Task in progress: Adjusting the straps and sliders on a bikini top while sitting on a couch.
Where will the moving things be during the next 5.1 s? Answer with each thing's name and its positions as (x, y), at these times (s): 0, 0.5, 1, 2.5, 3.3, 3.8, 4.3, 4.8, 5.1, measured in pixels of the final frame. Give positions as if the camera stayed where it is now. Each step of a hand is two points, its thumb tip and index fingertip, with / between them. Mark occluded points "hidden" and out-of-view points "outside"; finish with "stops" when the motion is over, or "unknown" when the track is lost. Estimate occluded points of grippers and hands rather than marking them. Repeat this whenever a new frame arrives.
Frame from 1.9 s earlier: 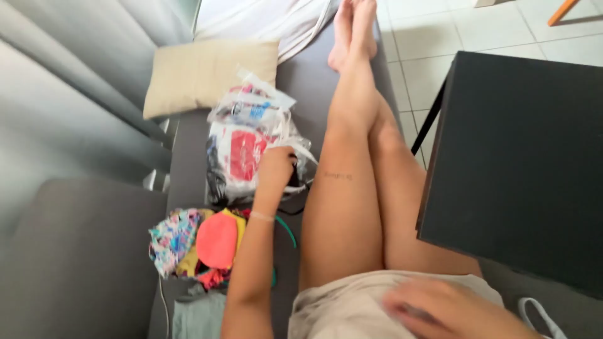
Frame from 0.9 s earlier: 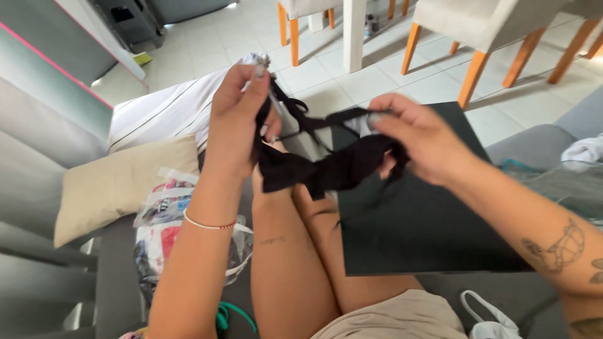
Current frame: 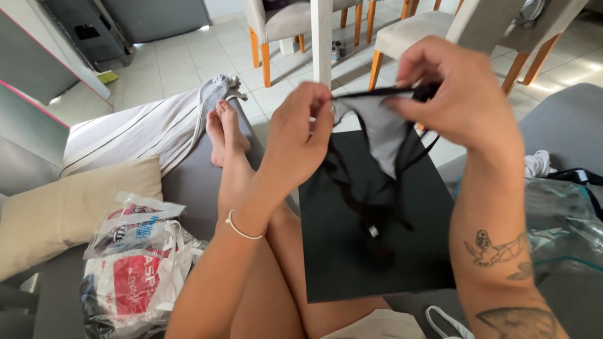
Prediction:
black string bikini piece with white lining: (379, 155) (383, 129) (341, 132) (307, 145) (284, 141) (329, 159) (317, 176) (323, 170) (316, 178)
left hand: (325, 109)/(328, 108) (298, 108)/(299, 98) (278, 62)/(269, 51) (264, 73)/(238, 40) (211, 90)/(198, 81) (264, 112)/(268, 102) (266, 120)/(275, 100) (283, 139)/(279, 117) (286, 137)/(282, 115)
right hand: (390, 102)/(403, 82) (444, 80)/(457, 64) (420, 116)/(433, 95) (337, 175)/(326, 169) (405, 114)/(409, 129) (410, 94)/(398, 93) (347, 185)/(330, 175) (341, 150)/(340, 148) (329, 185)/(314, 172)

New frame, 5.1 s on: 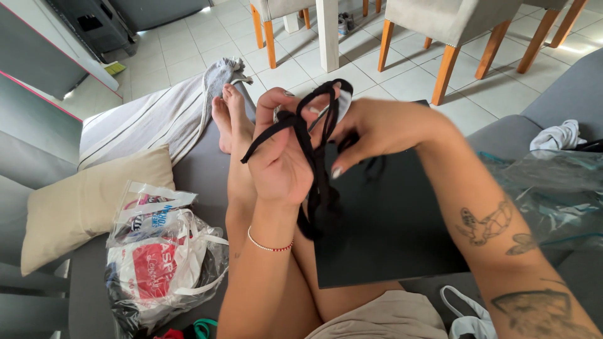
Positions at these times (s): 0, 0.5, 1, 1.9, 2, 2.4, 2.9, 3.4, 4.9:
black string bikini piece with white lining: (322, 165) (320, 149) (296, 146) (355, 161) (361, 160) (366, 175) (351, 183) (334, 169) (352, 183)
left hand: (288, 123)/(283, 100) (254, 127)/(216, 99) (252, 134)/(222, 126) (314, 126)/(279, 99) (309, 140)/(272, 104) (289, 137)/(269, 124) (335, 156)/(329, 137) (398, 196)/(394, 158) (353, 171)/(362, 166)
right hand: (336, 171)/(320, 158) (366, 164)/(394, 137) (413, 120)/(401, 131) (394, 189)/(409, 185) (414, 191)/(423, 192) (446, 173)/(450, 176) (388, 163)/(390, 183) (374, 153)/(380, 186) outside/(578, 76)

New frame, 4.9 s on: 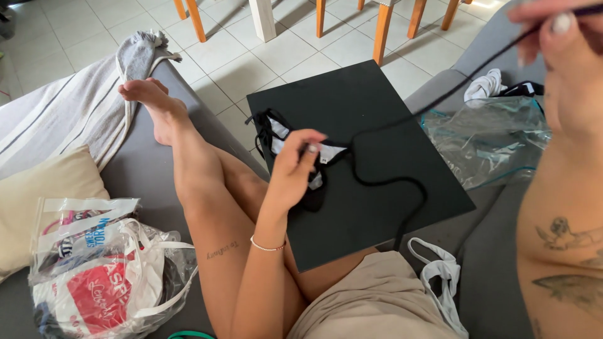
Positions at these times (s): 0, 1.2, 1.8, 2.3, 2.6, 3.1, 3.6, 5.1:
black string bikini piece with white lining: (316, 158) (286, 150) (288, 151) stops
left hand: (314, 145)/(323, 139) (302, 170)/(291, 168) (313, 182)/(307, 172) (317, 185)/(310, 179) (315, 185)/(310, 178) (317, 186)/(314, 177) (321, 191)/(324, 182) (315, 186)/(319, 179)
right hand: (558, 16)/(522, 17) (323, 163)/(320, 155) (326, 174)/(322, 167) (327, 180)/(324, 176) (328, 175)/(326, 171) (331, 174)/(327, 169) (336, 182)/(328, 177) (338, 188)/(331, 182)

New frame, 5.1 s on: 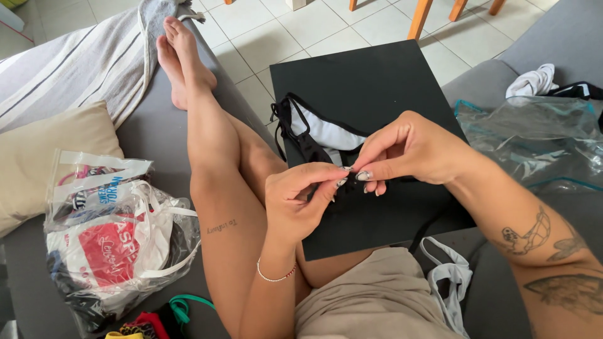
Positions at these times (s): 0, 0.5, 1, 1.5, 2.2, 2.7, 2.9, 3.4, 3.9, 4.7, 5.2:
left hand: (338, 175)/(344, 170) (330, 173)/(331, 164) (339, 169)/(332, 160) (341, 164)/(329, 161) (329, 163)/(331, 154) stops
right hand: (364, 181)/(357, 173) (364, 168)/(357, 156) (351, 166)/(345, 152) (354, 167)/(349, 158) (348, 167)/(345, 158) (351, 161)/(347, 157) (352, 158)/(350, 152) (350, 160)/(341, 154) (351, 159)/(346, 152) (351, 163)/(343, 157) (352, 162)/(344, 158)

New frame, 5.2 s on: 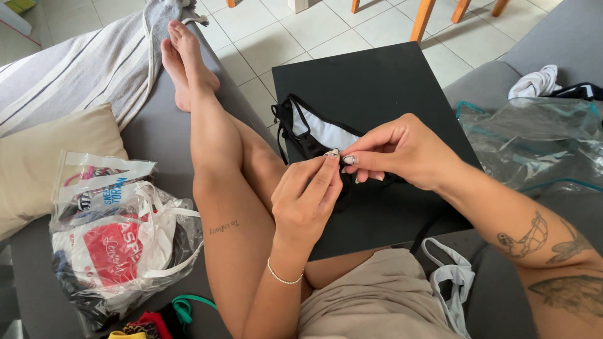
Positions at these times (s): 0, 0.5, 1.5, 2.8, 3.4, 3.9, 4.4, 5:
left hand: (331, 161)/(336, 155) (327, 162)/(335, 155) (338, 166)/(345, 162) (333, 161)/(339, 155) (335, 159)/(337, 150) (331, 159)/(336, 152) (328, 155)/(326, 143) (344, 164)/(347, 151)

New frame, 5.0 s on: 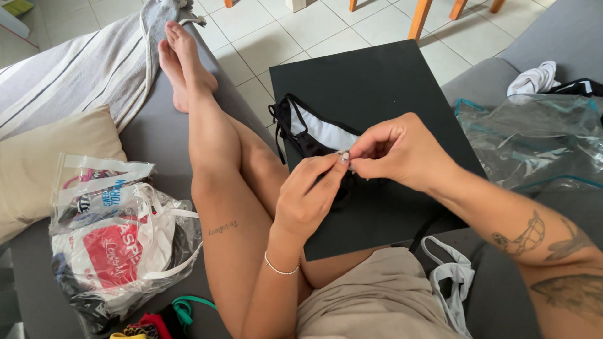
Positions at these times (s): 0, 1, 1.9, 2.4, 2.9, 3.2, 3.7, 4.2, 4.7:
left hand: (342, 164)/(344, 150) (329, 164)/(323, 162) (331, 167)/(320, 164) (330, 168)/(324, 160) (329, 171)/(317, 161) (331, 170)/(319, 162) (329, 169)/(319, 162) (331, 169)/(321, 165) (330, 173)/(321, 167)
right hand: (354, 166)/(347, 159) (348, 162)/(346, 154) (342, 171)/(341, 167) (346, 163)/(342, 158) (340, 167)/(335, 162) (346, 167)/(339, 162) stops

